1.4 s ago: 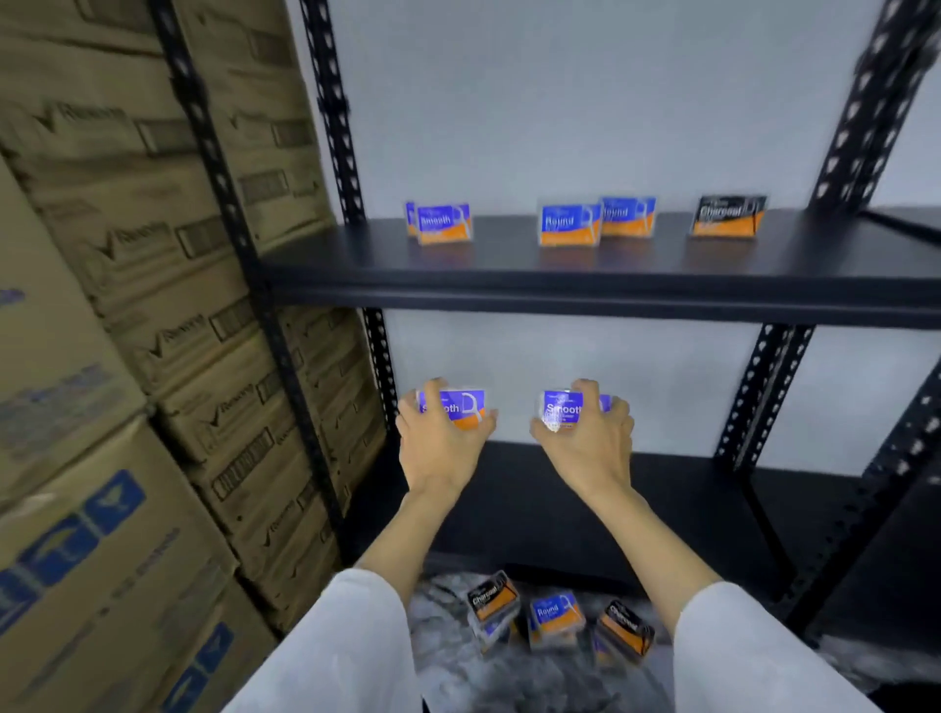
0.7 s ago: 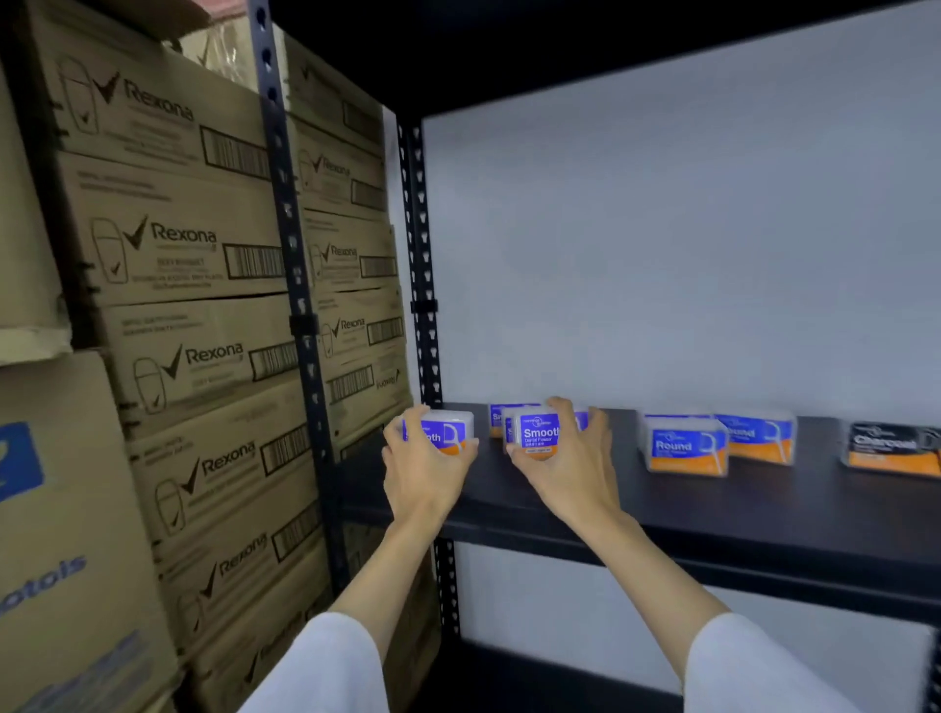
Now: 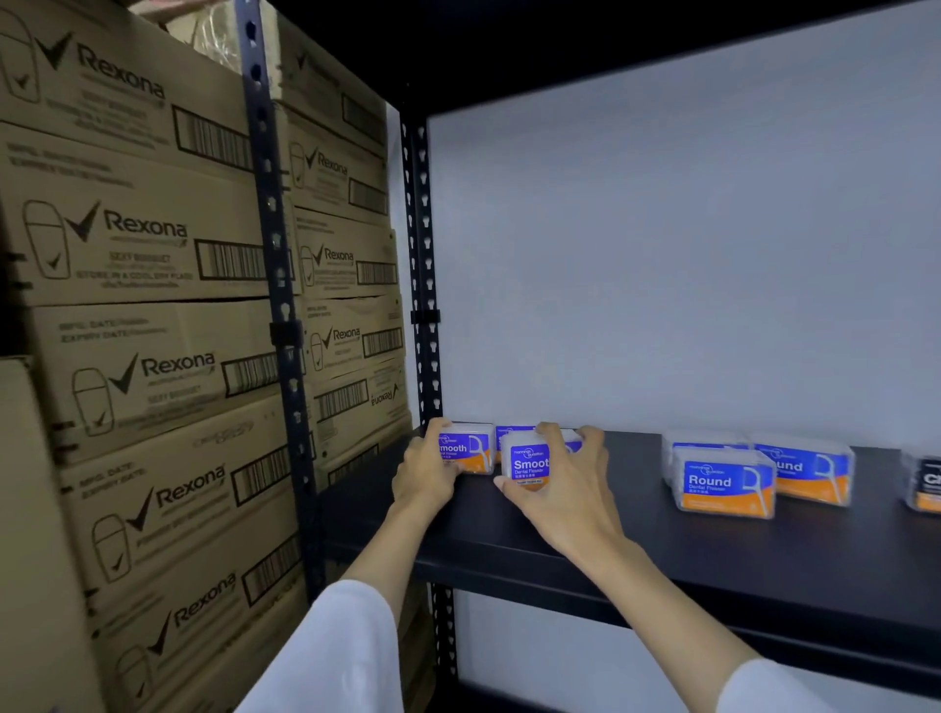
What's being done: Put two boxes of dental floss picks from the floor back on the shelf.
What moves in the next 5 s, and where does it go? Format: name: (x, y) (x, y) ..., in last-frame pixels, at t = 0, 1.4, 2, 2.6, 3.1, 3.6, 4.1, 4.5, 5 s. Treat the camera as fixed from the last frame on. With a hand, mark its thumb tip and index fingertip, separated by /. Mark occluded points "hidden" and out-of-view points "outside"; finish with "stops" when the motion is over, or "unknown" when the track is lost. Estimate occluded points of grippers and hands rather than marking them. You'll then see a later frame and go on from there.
purple Smooth floss pick box: (462, 448) (443, 432) stops
purple Smooth floss pick box: (540, 457) (475, 460) stops
left hand: (459, 461)/(449, 424) (409, 473)/(410, 464) (509, 558)/(513, 548) outside outside outside outside outside outside
right hand: (497, 472)/(535, 423) (466, 480)/(463, 425) (618, 591)/(601, 574) outside outside outside outside outside outside

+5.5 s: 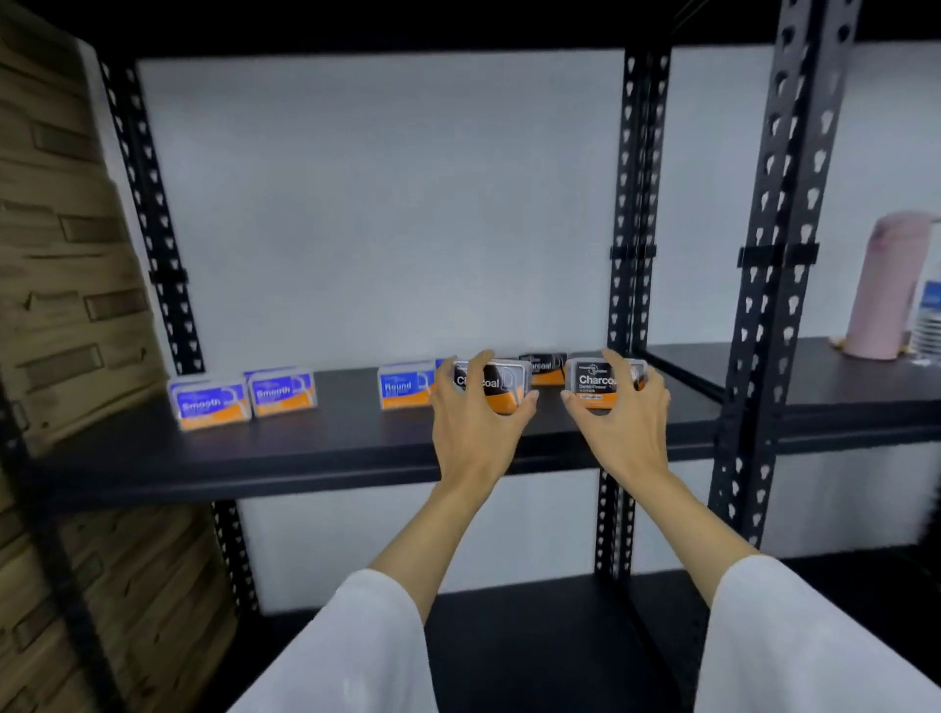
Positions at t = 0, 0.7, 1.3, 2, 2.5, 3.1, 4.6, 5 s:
black Charcoal floss pick box: (493, 384) (526, 370) (539, 380) stops
left hand: (535, 393)/(491, 352) (560, 381)/(524, 350) (547, 393)/(537, 359) (538, 388)/(535, 355) (527, 385)/(518, 375) (450, 561)/(439, 566) outside outside
right hand: (566, 392)/(605, 349) (579, 377)/(605, 353) (581, 377)/(605, 356) (582, 377)/(605, 356) (603, 390)/(620, 366) (524, 580)/(526, 575) outside outside

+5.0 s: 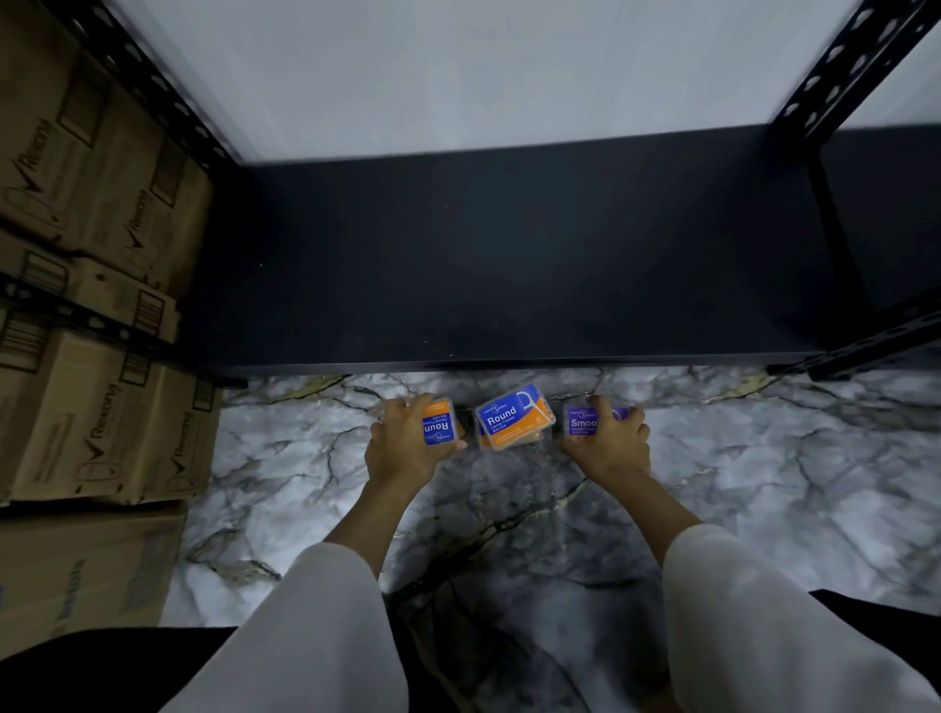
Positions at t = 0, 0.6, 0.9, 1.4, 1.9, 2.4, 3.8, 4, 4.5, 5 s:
purple Smooth floss pick box: (594, 422) (599, 416) (597, 416) (622, 395) hidden hidden hidden hidden hidden hidden
left hand: (463, 444)/(428, 397) (457, 432)/(413, 385) (452, 480)/(440, 397) (448, 443)/(394, 353) unknown
right hand: (559, 437)/(597, 399) (566, 436)/(600, 394) (561, 437)/(595, 392) (575, 426)/(618, 363) unknown

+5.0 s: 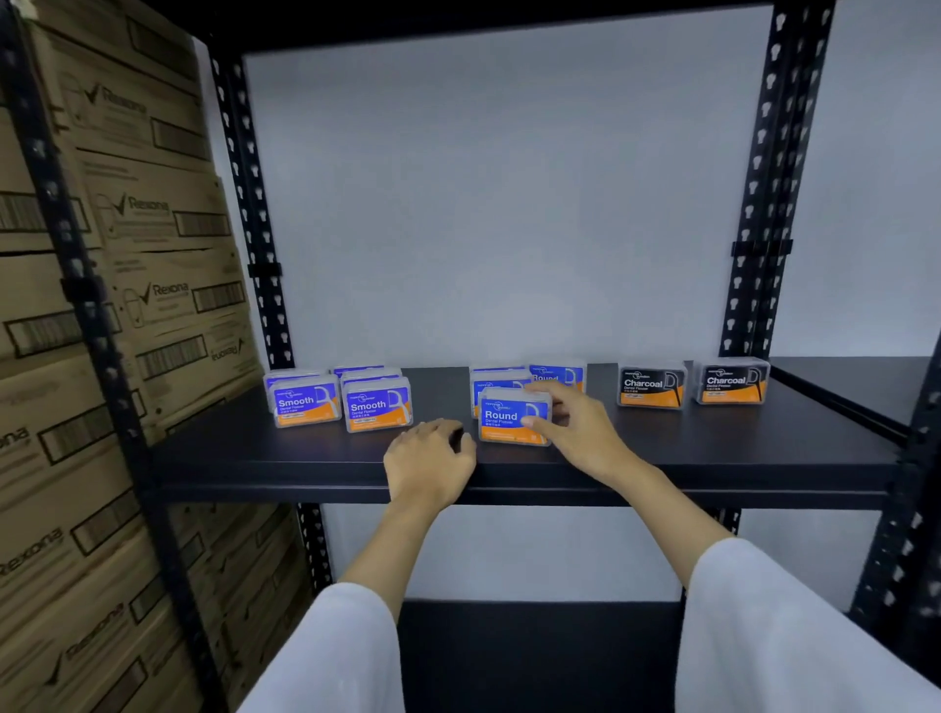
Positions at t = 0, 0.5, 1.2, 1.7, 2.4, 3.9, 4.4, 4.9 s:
blue Round floss pick box: (515, 416) (574, 397) (565, 393) stops
blue Round floss pick box: outside outside outside outside outside outside (492, 705) (417, 571)
purple Smooth floss pick box: outside outside outside outside outside outside outside (585, 582)
left hand: (462, 428)/(458, 420) (461, 428)/(459, 421) (466, 435)/(462, 429) (497, 591)/(501, 595) outside outside outside/(474, 657) (462, 580)/(396, 515)
right hand: (524, 415)/(525, 385) (583, 395)/(585, 368) (586, 418)/(591, 391) (605, 611)/(602, 614) outside outside outside/(618, 686) (536, 608)/(578, 528)

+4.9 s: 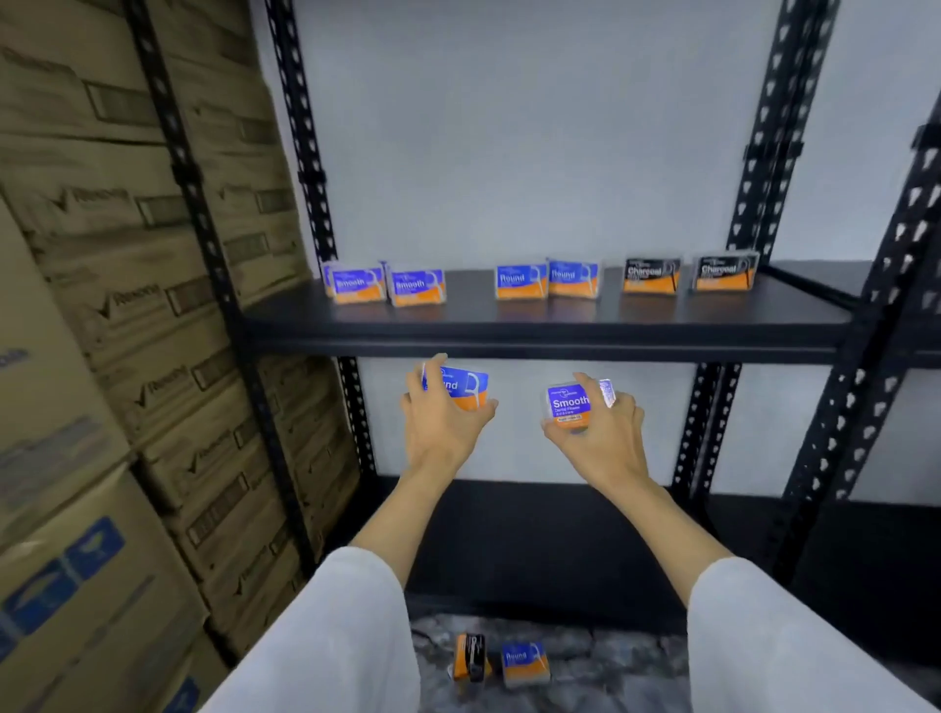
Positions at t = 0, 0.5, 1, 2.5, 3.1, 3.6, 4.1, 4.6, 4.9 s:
blue Round floss pick box: (456, 387) (441, 287) (532, 288) stops
purple Smooth floss pick box: (581, 401) (542, 278) (624, 270) (392, 297) (339, 295) stops
left hand: (489, 394)/(440, 350) (476, 297)/(425, 259) (570, 296)/(515, 266) (345, 286)/(344, 288) (330, 292)/(328, 274) (342, 292)/(314, 268) (364, 349)/(355, 333) (463, 561)/(460, 555) (481, 644)/(475, 637)
right hand: (543, 415)/(578, 365) (507, 291)/(547, 245) (589, 281)/(629, 240) (425, 310)/(452, 301) (425, 314)/(446, 305) (426, 314)/(448, 309) (469, 386)/(466, 365) (528, 583)/(530, 566) (537, 655)/(540, 639)

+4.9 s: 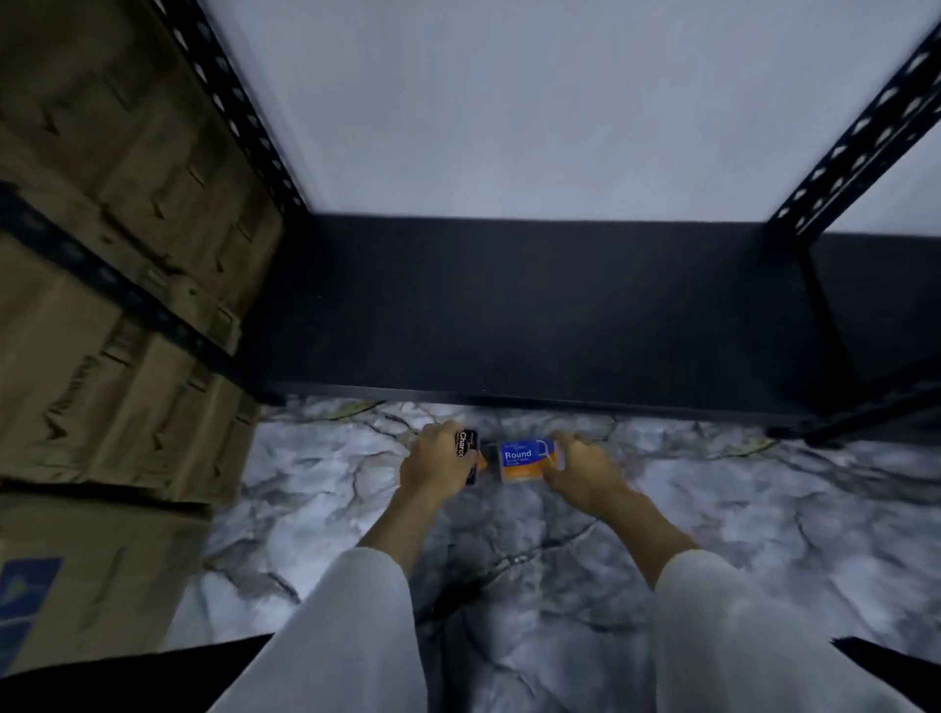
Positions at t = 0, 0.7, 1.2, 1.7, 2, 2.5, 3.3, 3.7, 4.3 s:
black Charcoal floss pick box: (462, 453) (455, 454) (448, 425) (461, 275) hidden hidden hidden hidden hidden
blue Round floss pick box: (526, 459) (528, 452) (545, 440) (777, 351) hidden hidden hidden hidden hidden
left hand: (471, 452)/(462, 439) (475, 483)/(444, 427) (479, 453)/(427, 398) (578, 317)/(375, 157) unknown
right hand: (548, 466)/(551, 439) (507, 474)/(529, 435) (519, 464)/(561, 410) (688, 396)/(817, 237) unknown

